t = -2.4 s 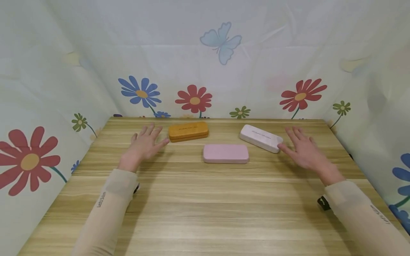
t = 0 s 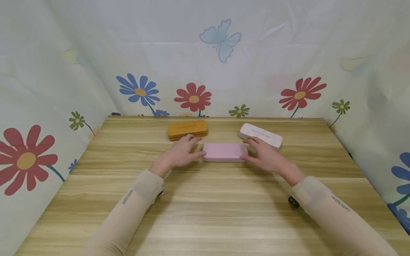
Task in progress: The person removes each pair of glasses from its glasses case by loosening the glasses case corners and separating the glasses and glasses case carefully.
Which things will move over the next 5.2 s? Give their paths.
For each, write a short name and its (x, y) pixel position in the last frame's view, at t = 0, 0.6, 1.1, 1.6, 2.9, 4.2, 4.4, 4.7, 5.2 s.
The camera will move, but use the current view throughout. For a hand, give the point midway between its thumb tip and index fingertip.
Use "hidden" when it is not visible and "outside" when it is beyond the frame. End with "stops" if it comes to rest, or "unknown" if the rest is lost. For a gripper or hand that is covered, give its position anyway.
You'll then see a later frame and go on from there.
pink glasses case: (225, 152) (225, 152) (225, 152) (225, 152) (221, 155) (217, 157) stops
left hand: (200, 145) (203, 147) (205, 149) (206, 151) (201, 154) (197, 156) stops
right hand: (237, 148) (235, 150) (235, 152) (234, 151) (231, 154) (227, 156) stops

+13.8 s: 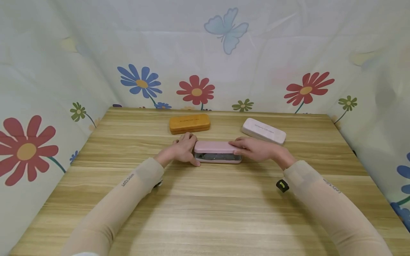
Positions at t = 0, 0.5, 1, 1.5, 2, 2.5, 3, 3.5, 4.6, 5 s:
right hand: (226, 147) (226, 146) (226, 146) (227, 145) (227, 144) (227, 142) (228, 140) (227, 136) stops

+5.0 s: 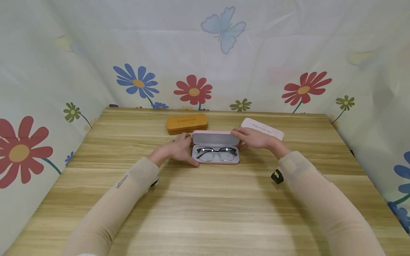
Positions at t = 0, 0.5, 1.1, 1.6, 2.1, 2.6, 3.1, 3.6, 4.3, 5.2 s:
right hand: (225, 135) (225, 132) (223, 133) (219, 140) (215, 146) (214, 148) (212, 150) stops

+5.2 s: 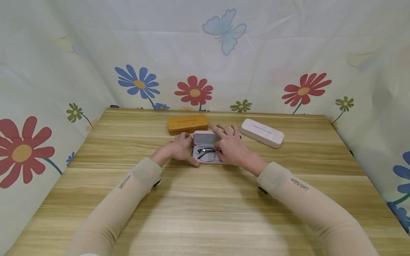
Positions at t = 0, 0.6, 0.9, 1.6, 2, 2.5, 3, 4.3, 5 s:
black-framed glasses: (217, 153) (216, 153) (216, 153) (216, 153) (217, 152) (218, 151) (219, 151) (223, 156) (225, 161)
right hand: (213, 151) (213, 151) (213, 151) (214, 150) (214, 150) (215, 148) (217, 148) (221, 154) (222, 159)

